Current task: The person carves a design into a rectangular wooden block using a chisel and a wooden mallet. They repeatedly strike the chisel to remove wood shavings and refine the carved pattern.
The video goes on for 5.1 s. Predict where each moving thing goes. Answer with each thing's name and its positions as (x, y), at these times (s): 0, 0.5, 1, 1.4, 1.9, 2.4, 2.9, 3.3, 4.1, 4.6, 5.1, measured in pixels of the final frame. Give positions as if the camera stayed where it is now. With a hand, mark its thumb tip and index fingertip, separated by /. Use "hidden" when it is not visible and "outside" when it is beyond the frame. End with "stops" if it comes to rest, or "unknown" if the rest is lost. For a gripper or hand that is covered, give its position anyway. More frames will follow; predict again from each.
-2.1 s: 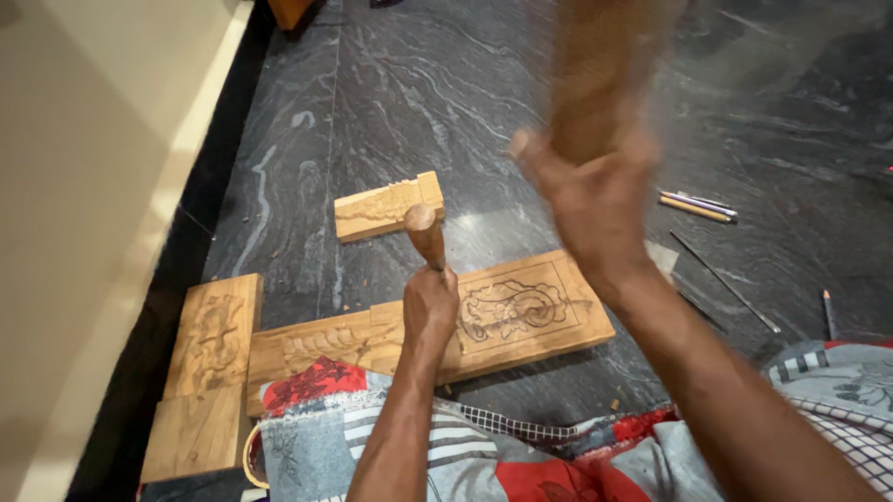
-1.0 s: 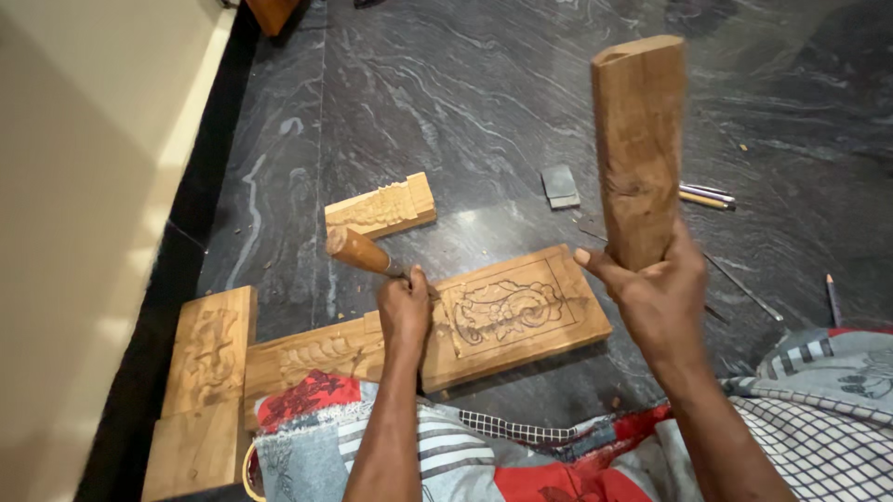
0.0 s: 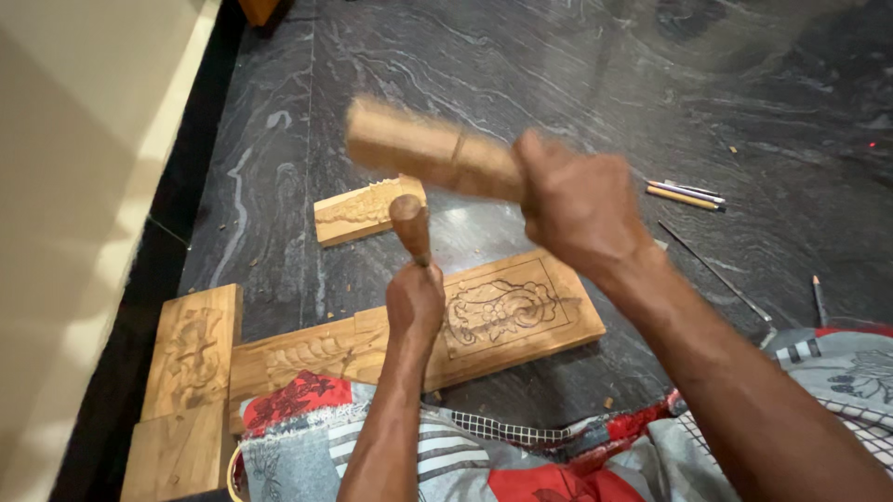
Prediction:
wooden mallet: (444, 156) (554, 153) (602, 176) (597, 179) (431, 205) (532, 170) (708, 149) (697, 134) (582, 170) (657, 152) (698, 120)
wooden-handled chisel: (421, 257) (381, 259) (391, 263) (401, 263) (422, 269) (378, 266) (385, 269) (410, 267) (378, 271) (384, 274) (417, 276)
left hand: (436, 262)/(433, 273) (411, 256)/(417, 284) (420, 266)/(426, 292) (423, 267)/(420, 286) (437, 274)/(434, 285) (409, 272)/(421, 294) (415, 273)/(415, 298) (429, 275)/(429, 293) (412, 271)/(423, 302) (416, 278)/(416, 303) (436, 282)/(432, 298)
right hand: (532, 172)/(532, 165) (551, 252)/(583, 207) (584, 272)/(627, 236) (574, 275)/(619, 240) (507, 202)/(505, 184) (542, 262)/(576, 222) (610, 256)/(653, 233) (597, 243)/(658, 197) (559, 260)/(600, 220) (597, 253)/(643, 218) (599, 237)/(649, 212)

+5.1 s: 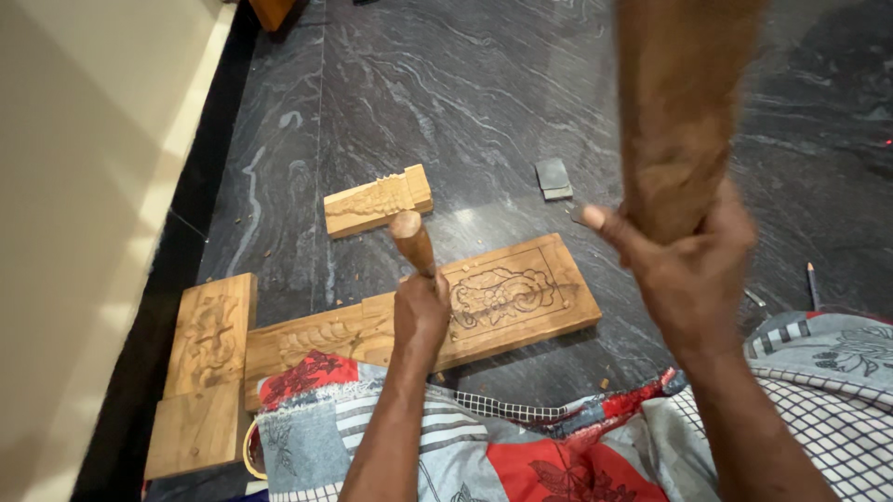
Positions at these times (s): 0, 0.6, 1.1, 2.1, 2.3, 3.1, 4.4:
wooden mallet: (681, 105) (454, 190) (621, 160) (633, 92) (445, 194) (617, 155) (539, 195)
wooden-handled chisel: (424, 265) (429, 269) (387, 270) (432, 271) (429, 273) (398, 271) (391, 280)
left hand: (442, 271)/(438, 287) (443, 275)/(440, 284) (420, 271)/(428, 298) (446, 281)/(441, 289) (443, 282)/(441, 287) (426, 276)/(426, 299) (431, 280)/(445, 289)
right hand: (593, 215)/(639, 191) (534, 211)/(539, 199) (588, 247)/(629, 195) (542, 163)/(587, 132) (533, 213)/(536, 205) (598, 248)/(640, 205) (570, 263)/(597, 230)

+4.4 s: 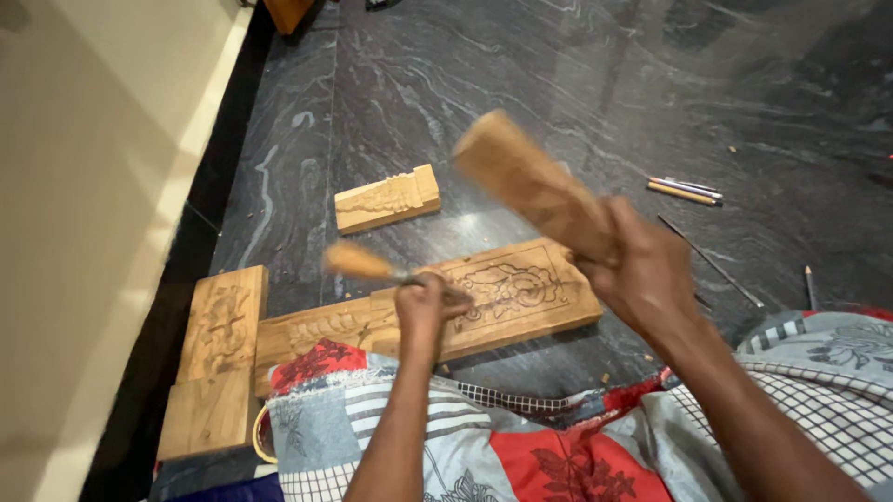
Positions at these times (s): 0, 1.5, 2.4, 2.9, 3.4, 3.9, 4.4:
wooden mallet: (540, 191) (452, 229) (595, 182) (589, 190) (466, 233) (610, 188) (601, 193)
wooden-handled chisel: (396, 275) (444, 282) (408, 276) (425, 278) (443, 286) (356, 298) (407, 288)
left hand: (436, 275)/(448, 284) (454, 289)/(454, 298) (438, 282)/(447, 302) (446, 287)/(445, 299) (456, 296)/(454, 301) (400, 280)/(414, 280) (436, 292)/(434, 293)
right hand: (569, 257)/(595, 225) (538, 231)/(532, 220) (590, 264)/(630, 236) (585, 271)/(622, 241) (555, 241)/(553, 234) (599, 270)/(642, 235) (600, 273)/(638, 241)

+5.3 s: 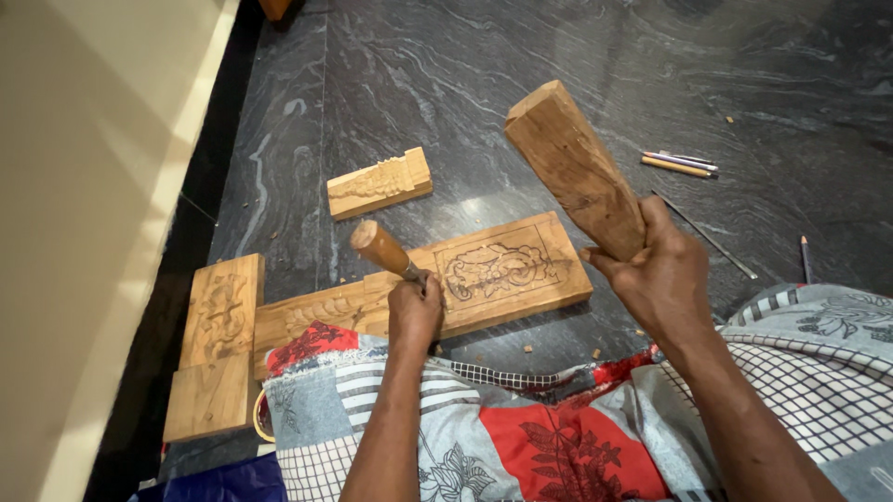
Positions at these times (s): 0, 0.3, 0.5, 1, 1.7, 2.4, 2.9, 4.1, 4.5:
wooden mallet: (578, 173) (561, 168) (534, 98) (439, 224) (559, 161) (426, 221) (561, 195) (583, 233) (519, 191)
wooden-handled chisel: (406, 268) (415, 266) (431, 270) (426, 272) (404, 266) (432, 275) (364, 288) (340, 278) (433, 338)
left hand: (434, 274)/(437, 287) (437, 274)/(436, 283) (445, 277)/(443, 283) (443, 283)/(440, 287) (434, 277)/(438, 289) (449, 285)/(445, 287) (416, 271)/(426, 273) (379, 275)/(390, 271) (455, 322)/(477, 341)
right hand: (586, 255)/(617, 223) (569, 251)/(600, 217) (531, 207)/(576, 174) (526, 245)/(525, 228) (569, 246)/(611, 222) (519, 208)/(511, 209) (576, 268)/(605, 224) (561, 282)/(578, 271) (532, 245)/(547, 212)

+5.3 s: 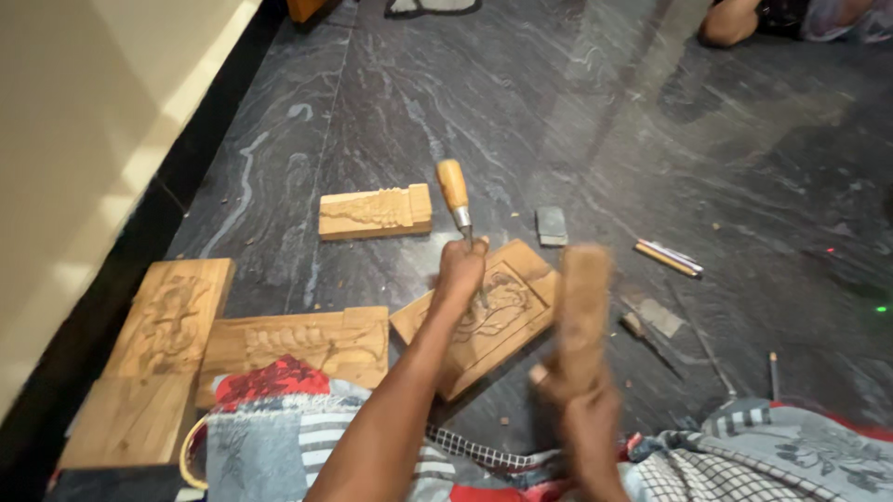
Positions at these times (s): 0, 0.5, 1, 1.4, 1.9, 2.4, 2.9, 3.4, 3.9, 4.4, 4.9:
wooden mallet: (582, 318) (569, 287) (572, 328) (624, 341) (631, 338) (627, 332) (431, 347) (632, 336) (634, 341) (644, 337) (668, 329)
wooden-handled chisel: (463, 223) (475, 350) (454, 337) (358, 300) (379, 273) (454, 229) (292, 240) (495, 272) (489, 284) (474, 264) (486, 269)
wooden block with outlined framed carving: (484, 317) (484, 331) (486, 349) stops
left hand: (481, 243)/(479, 263) (488, 385)/(461, 376) (463, 375)/(450, 368) (389, 292)/(397, 282) (415, 269)/(397, 242) (480, 232)/(465, 186) (311, 191)/(304, 186) (532, 268)/(527, 257) (539, 292)/(511, 276) (511, 249)/(495, 243) (487, 276)/(493, 248)
right hand: (541, 371)/(559, 359) (564, 339)/(593, 313) (561, 385)/(581, 365) (597, 409)/(615, 395) (596, 405)/(618, 392) (596, 394)/(611, 396) (461, 388)/(481, 348) (624, 378)/(627, 386) (628, 380)/(640, 390) (628, 377)/(643, 380) (638, 376)/(657, 382)

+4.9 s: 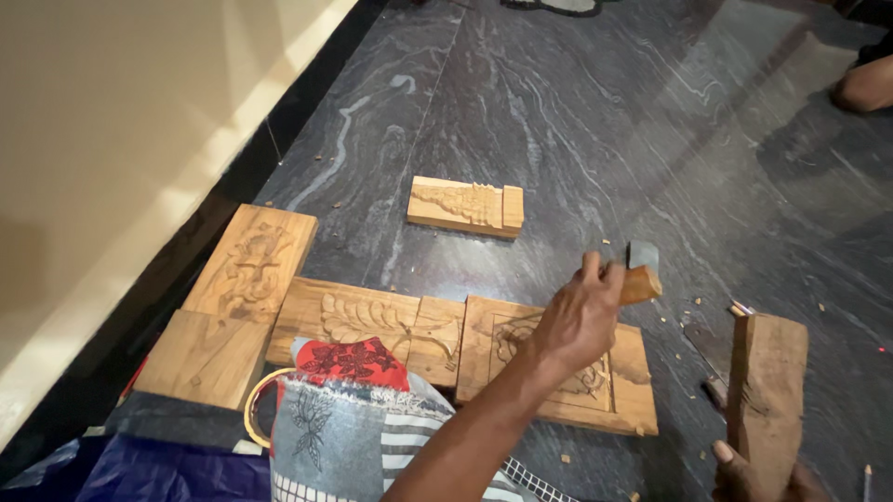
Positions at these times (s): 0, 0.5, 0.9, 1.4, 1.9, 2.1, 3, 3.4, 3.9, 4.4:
wooden mallet: (766, 402) (751, 405) (743, 401) (851, 348) (766, 260) (752, 274) (771, 356) (847, 344) (744, 261) (786, 358)
left hand: (600, 303)/(613, 274) (654, 315)/(629, 295) (641, 306)/(619, 290) (618, 288)/(614, 272) (616, 284)/(617, 265) (615, 281)/(622, 262) (643, 309)/(622, 293) (622, 293)/(616, 273) (618, 297)/(616, 276) (655, 301)/(641, 295)
right hand: (721, 443)/(736, 452) (709, 445)/(728, 449) (705, 444)/(726, 446) (755, 352)/(793, 342) (716, 323)/(739, 331) (712, 335)/(741, 323) (696, 407)/(733, 404) (739, 381)/(790, 380) (715, 321)/(742, 321) (698, 408)/(748, 383)

